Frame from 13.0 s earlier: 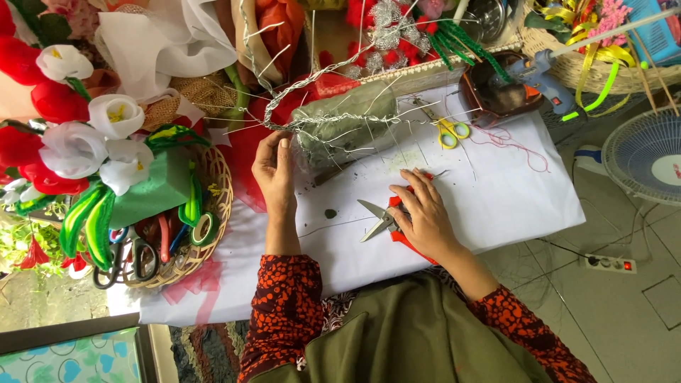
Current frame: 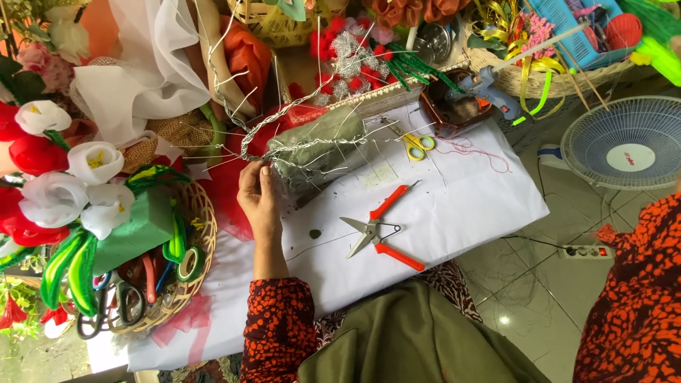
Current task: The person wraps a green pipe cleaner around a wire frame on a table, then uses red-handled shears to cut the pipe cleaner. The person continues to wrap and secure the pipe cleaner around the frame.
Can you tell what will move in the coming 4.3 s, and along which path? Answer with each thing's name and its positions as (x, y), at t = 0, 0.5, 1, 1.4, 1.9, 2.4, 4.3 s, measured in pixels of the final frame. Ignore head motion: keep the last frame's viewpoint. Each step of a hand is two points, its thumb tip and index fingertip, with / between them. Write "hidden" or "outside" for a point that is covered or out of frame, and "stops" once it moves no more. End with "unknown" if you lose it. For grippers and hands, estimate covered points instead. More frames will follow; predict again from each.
green pipe cleaner: hidden hidden hidden hidden (634, 61) (628, 62) (428, 178)
plastic pack of green pipe cleaners: hidden hidden (638, 22) (615, 31) (632, 38) (629, 21) (606, 57)
left hand: (266, 169)/(267, 161) (264, 171)/(266, 166) (263, 172)/(265, 165) (261, 177)/(253, 166) (378, 215)/(373, 201) (571, 140)/(579, 97) (330, 234)/(338, 226)

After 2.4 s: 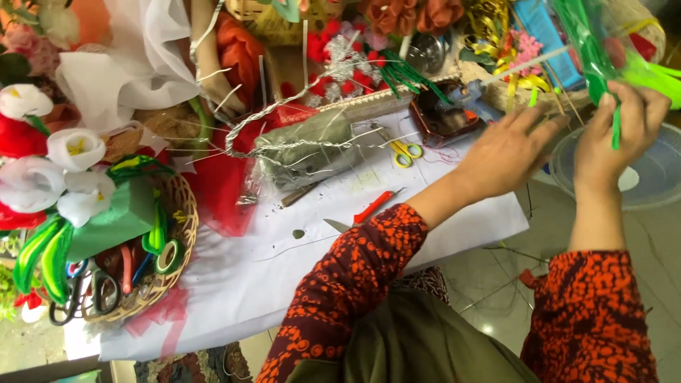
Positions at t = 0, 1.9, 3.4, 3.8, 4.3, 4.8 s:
green pipe cleaner: (611, 85) (412, 184) (416, 242) (417, 239) (399, 215) (409, 221)
plastic pack of green pipe cleaners: (604, 48) (583, 80) hidden hidden hidden hidden
left hand: (554, 156)/(564, 116) (312, 233)/(321, 226) (301, 219)/(292, 201) (294, 216)/(286, 201) (314, 207)/(306, 190) (323, 227)/(330, 221)

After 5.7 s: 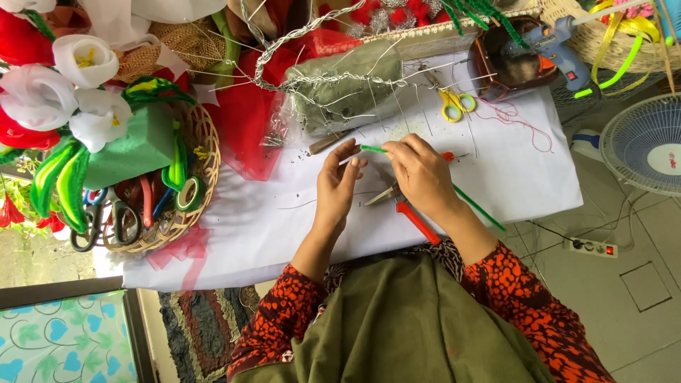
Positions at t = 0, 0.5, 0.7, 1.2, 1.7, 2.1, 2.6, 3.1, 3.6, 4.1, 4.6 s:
green pipe cleaner: (438, 177) (433, 163) (435, 158) (436, 155) (435, 162) (434, 164) (408, 174) (412, 215) (310, 197) (324, 206) (274, 138)
left hand: (355, 160)/(353, 142) (356, 137)/(357, 125) (355, 134)/(358, 123) (356, 132)/(362, 125) (354, 132)/(361, 127) (352, 133)/(359, 127) (355, 135)/(360, 127) (356, 138)/(361, 126) (355, 141)/(358, 126) (357, 141)/(358, 128) (360, 143)/(358, 140)
right hand: (392, 154)/(384, 148) (384, 141)/(376, 138) (381, 137)/(376, 135) (380, 134)/(377, 131) (384, 137)/(378, 133) (383, 140)/(376, 135) (391, 155)/(381, 155) (402, 180)/(389, 168) (377, 156)/(371, 153) (362, 140)/(353, 136) (352, 133)/(344, 128)

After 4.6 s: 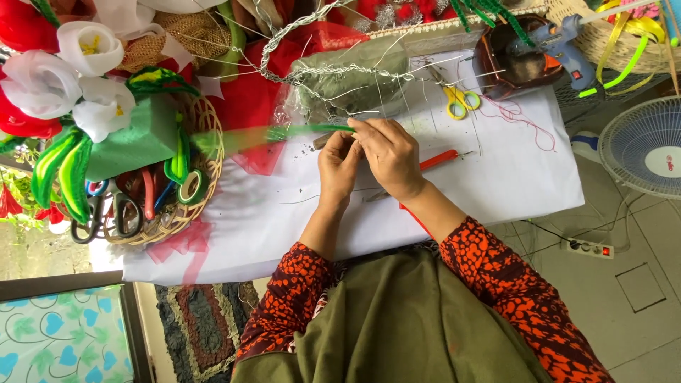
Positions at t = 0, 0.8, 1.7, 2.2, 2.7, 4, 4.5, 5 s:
green pipe cleaner: (279, 132) (262, 90) (256, 70) (262, 71) (256, 91) (415, 199) (455, 172) (471, 148)
right hand: (357, 128)/(350, 123) (376, 135)/(371, 129) (365, 133)/(365, 132) (367, 134)/(365, 131) (381, 147)/(379, 146) (358, 168)/(360, 136) (375, 170)/(381, 136) (373, 153)/(368, 134)

